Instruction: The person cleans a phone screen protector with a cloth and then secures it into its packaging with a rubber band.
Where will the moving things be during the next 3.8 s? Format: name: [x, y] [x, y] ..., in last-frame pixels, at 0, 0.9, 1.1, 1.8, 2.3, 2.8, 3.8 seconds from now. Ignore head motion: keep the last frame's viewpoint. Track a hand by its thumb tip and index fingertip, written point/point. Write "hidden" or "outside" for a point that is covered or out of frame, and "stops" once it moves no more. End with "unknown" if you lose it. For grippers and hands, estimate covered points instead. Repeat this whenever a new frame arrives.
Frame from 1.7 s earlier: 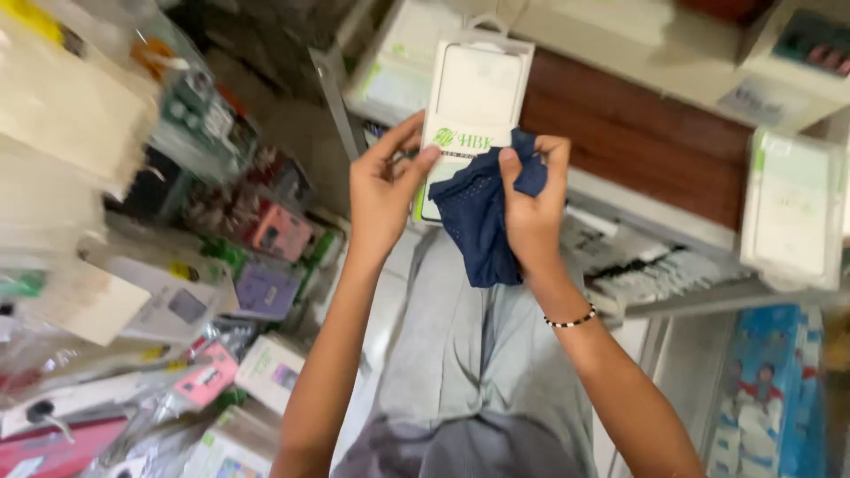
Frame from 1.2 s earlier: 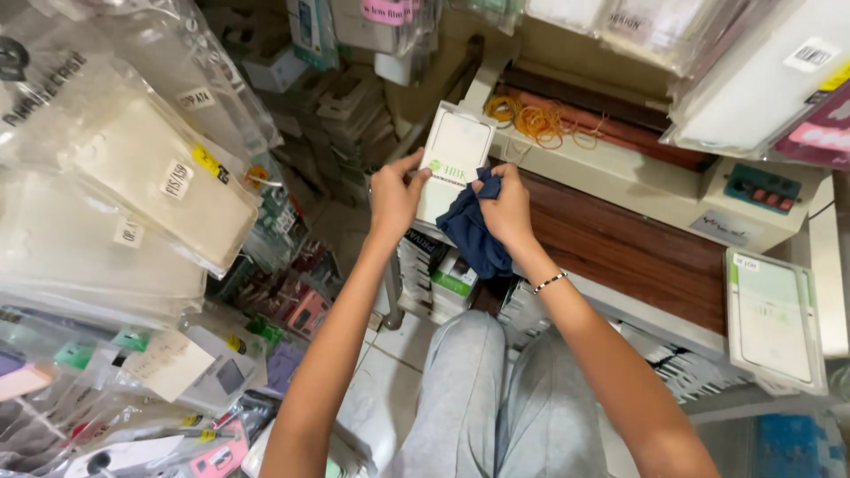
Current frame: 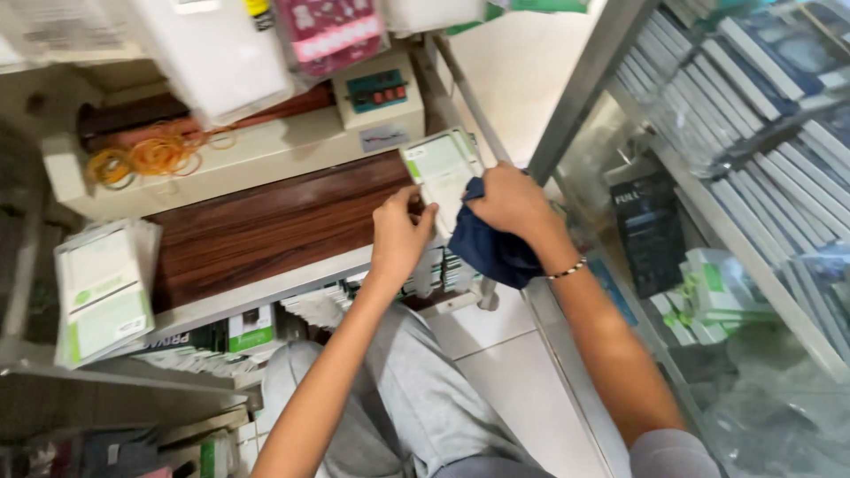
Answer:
dark blue cloth: [491, 246] [450, 291] [417, 322] [354, 357] [345, 313] [368, 290] [387, 335]
white and green screen protector package: [445, 179] [333, 319] [311, 361] [263, 382] [314, 382] [304, 383] [270, 365]
left hand: [432, 207]/[420, 190] [345, 374]/[311, 309] [337, 394]/[260, 330] [346, 347]/[339, 320] [364, 339]/[360, 324] [351, 341]/[347, 326] [331, 332]/[326, 304]
right hand: [466, 200]/[490, 196] [416, 270]/[413, 248] [400, 323]/[366, 303] [339, 340]/[325, 320] [356, 330]/[327, 317] [369, 300]/[343, 292] [394, 305]/[353, 295]

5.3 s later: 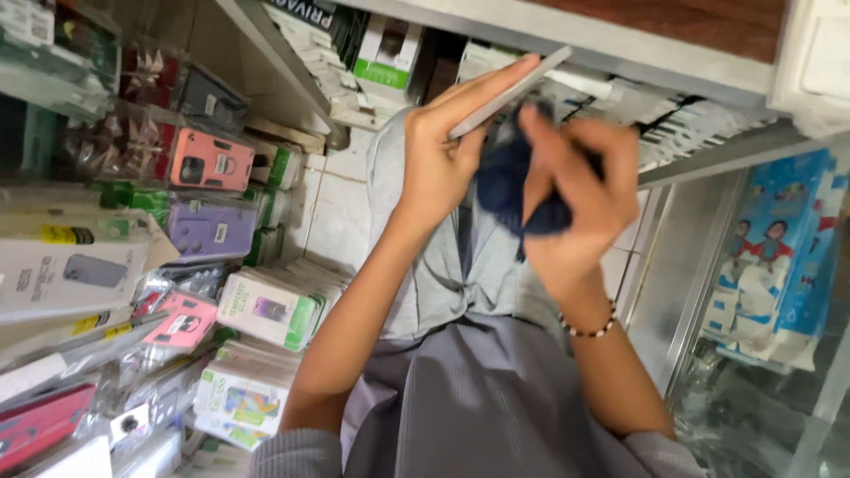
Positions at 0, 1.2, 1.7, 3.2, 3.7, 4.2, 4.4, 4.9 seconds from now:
dark blue cloth: [515, 179] [508, 160] [531, 105] [428, 80] [455, 123] [442, 190] [447, 179] [464, 127]
white and green screen protector package: [510, 93] [508, 90] [482, 96] [467, 80] [454, 91] [471, 96] [468, 85] [482, 64]
left hand: [485, 116]/[523, 65] [495, 115]/[516, 64] [496, 118]/[496, 94] [386, 45]/[456, 22] [387, 41]/[469, 7] [385, 39]/[481, 6] [369, 57]/[486, 39] [419, 81]/[499, 87]
right hand: [519, 157]/[528, 118] [537, 124]/[533, 75] [531, 81]/[541, 45] [429, 117]/[420, 59] [455, 177]/[440, 123] [447, 236]/[435, 198] [457, 209]/[440, 176] [469, 138]/[454, 117]

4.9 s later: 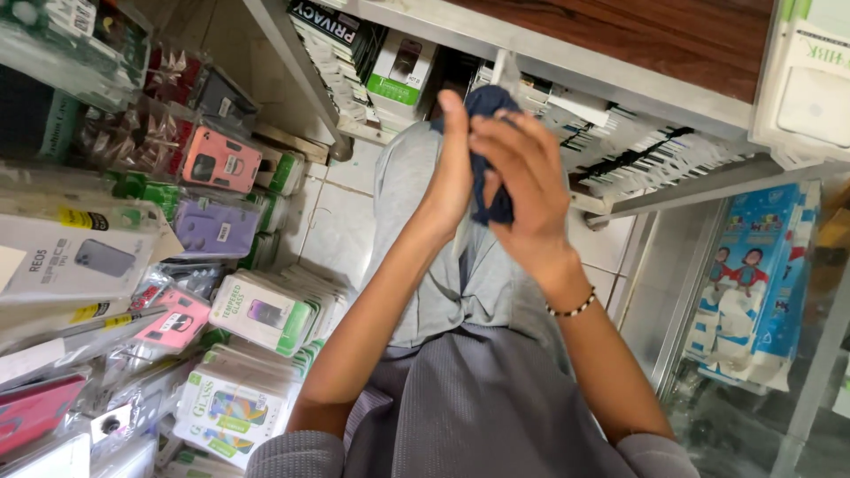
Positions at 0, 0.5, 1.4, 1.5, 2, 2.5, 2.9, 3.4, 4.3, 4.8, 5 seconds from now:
dark blue cloth: [487, 146] [456, 180] [491, 169] [489, 162] [508, 179] [455, 177] [557, 92] [483, 81] [440, 164] [458, 159] [455, 184]
white and green screen protector package: [502, 90] [476, 115] [453, 147] [454, 145] [459, 147] [453, 170] [447, 164] [451, 162] [469, 125] [461, 125] [457, 130]
left hand: [443, 101]/[515, 112] [381, 86]/[490, 73] [429, 134]/[459, 117] [434, 134]/[460, 121] [444, 117]/[483, 100] [469, 144]/[474, 114] [400, 132]/[480, 152] [405, 125]/[461, 103] [424, 94]/[486, 56] [403, 103]/[462, 65] [404, 111]/[455, 46]
right hand: [491, 157]/[480, 136] [461, 210]/[450, 192] [505, 210]/[491, 175] [494, 206]/[482, 168] [529, 185]/[515, 167] [449, 216]/[448, 191] [604, 45]/[621, 10] [463, 97]/[481, 37] [407, 193]/[423, 127] [438, 190]/[435, 127] [438, 208]/[430, 165]

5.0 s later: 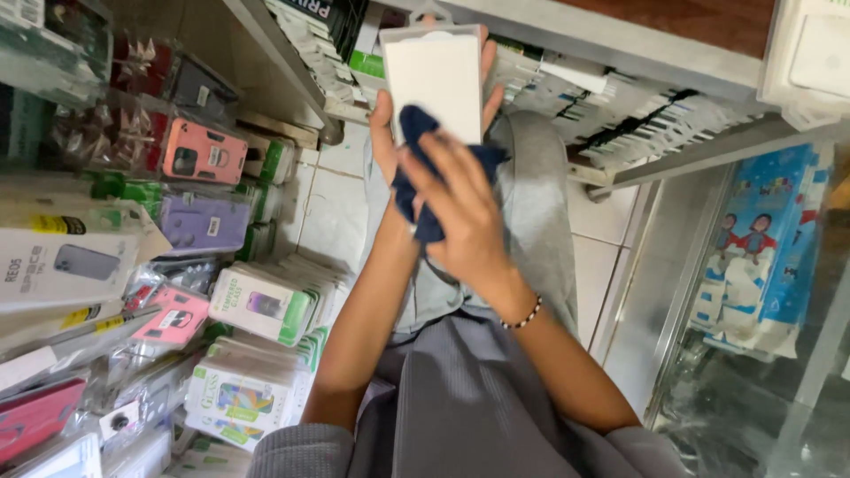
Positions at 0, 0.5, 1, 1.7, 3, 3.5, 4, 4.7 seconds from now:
dark blue cloth: [436, 170] [449, 210] [479, 234] [469, 165] [437, 95] [404, 25] [526, 51] [695, 137]
white and green screen protector package: [434, 113] [428, 120] [433, 107] [456, 101] outside outside outside outside
white and green screen protector package: [810, 46] [810, 46] [810, 46] [810, 46] [810, 46] [810, 46] [810, 46] [769, 23]
left hand: [376, 96]/[427, 23] [378, 84]/[420, 43] [369, 99]/[447, 51] [413, 99]/[486, 88] outside outside outside [703, 55]/[695, 14]
right hand: [420, 196]/[407, 152] [437, 224]/[446, 188] [504, 177]/[506, 176] [471, 142]/[476, 85] [425, 9]/outside outside outside [719, 63]/[746, 77]

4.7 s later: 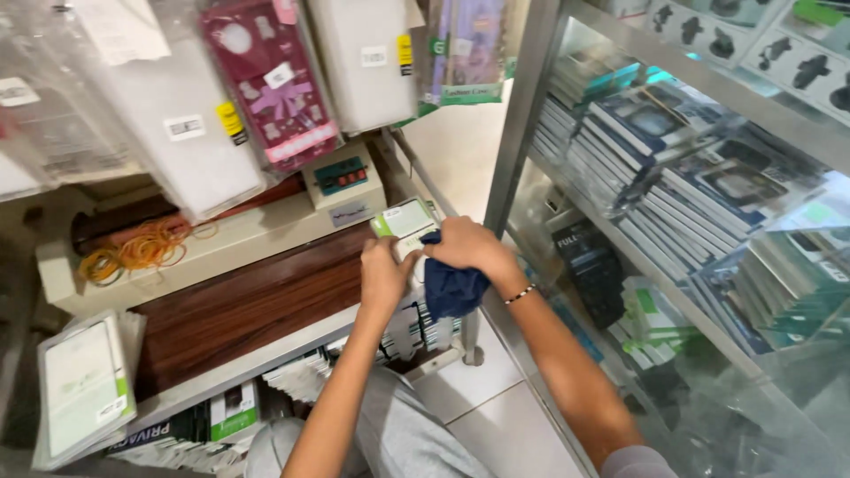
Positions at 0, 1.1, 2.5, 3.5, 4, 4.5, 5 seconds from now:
dark blue cloth: [452, 283] [418, 354] [325, 352] [321, 348] [296, 385] [326, 360] [326, 369]
white and green screen protector package: [412, 236] [295, 326] [310, 404] [297, 415] [292, 416] [249, 397] [255, 397]
left hand: [414, 253]/[395, 241] [295, 343]/[332, 290] [329, 379]/[329, 354] [308, 381]/[316, 365] [308, 380]/[307, 360] [299, 375]/[289, 347] [300, 385]/[299, 344]
right hand: [423, 251]/[446, 243] [385, 319]/[381, 302] [307, 333]/[295, 320] [314, 337]/[282, 333] [291, 373]/[254, 367] [317, 348]/[298, 342] [303, 365]/[301, 358]

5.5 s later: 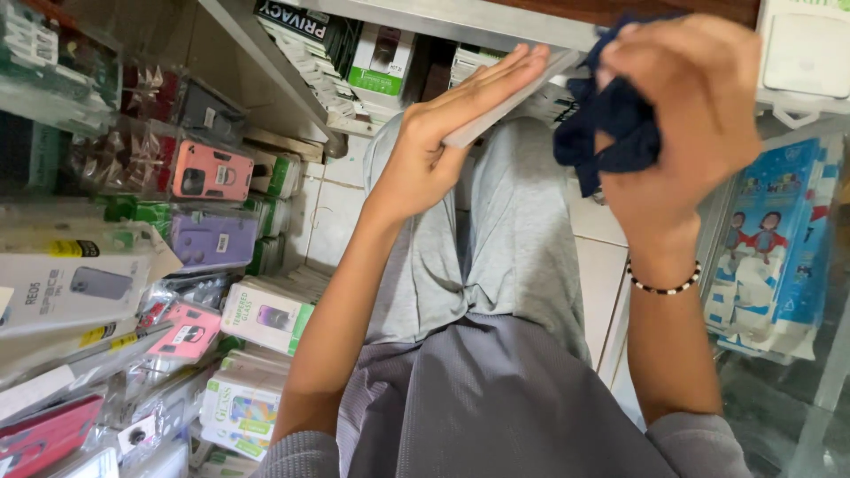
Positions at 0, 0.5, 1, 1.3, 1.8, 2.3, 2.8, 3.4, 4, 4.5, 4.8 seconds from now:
dark blue cloth: [606, 122] [556, 141] [503, 155] [494, 161] [497, 160] [547, 98] [493, 102] [445, 116] [503, 97] [480, 147] [477, 170]
white and green screen protector package: [511, 101] [502, 106] [502, 85] [500, 81] [496, 77] [482, 93] [474, 139] [453, 134] [470, 115] [457, 111] [437, 108]
left hand: [477, 128]/[528, 73] [475, 129]/[528, 65] [473, 127]/[517, 54] [474, 120]/[512, 52] [475, 124]/[512, 52] [474, 87]/[486, 48] [418, 79]/[491, 59] [394, 71]/[460, 53] [409, 56]/[475, 48] [385, 52]/[467, 32] [359, 57]/[454, 25]
right hand: [614, 83]/[613, 61] [535, 111]/[549, 82] [485, 136]/[489, 108] [469, 138]/[477, 113] [469, 139]/[480, 114] [528, 57]/[562, 12] [476, 61]/outside [436, 110]/[412, 60] [489, 76]/[490, 22] [472, 150]/[465, 112] [468, 181]/[461, 150]

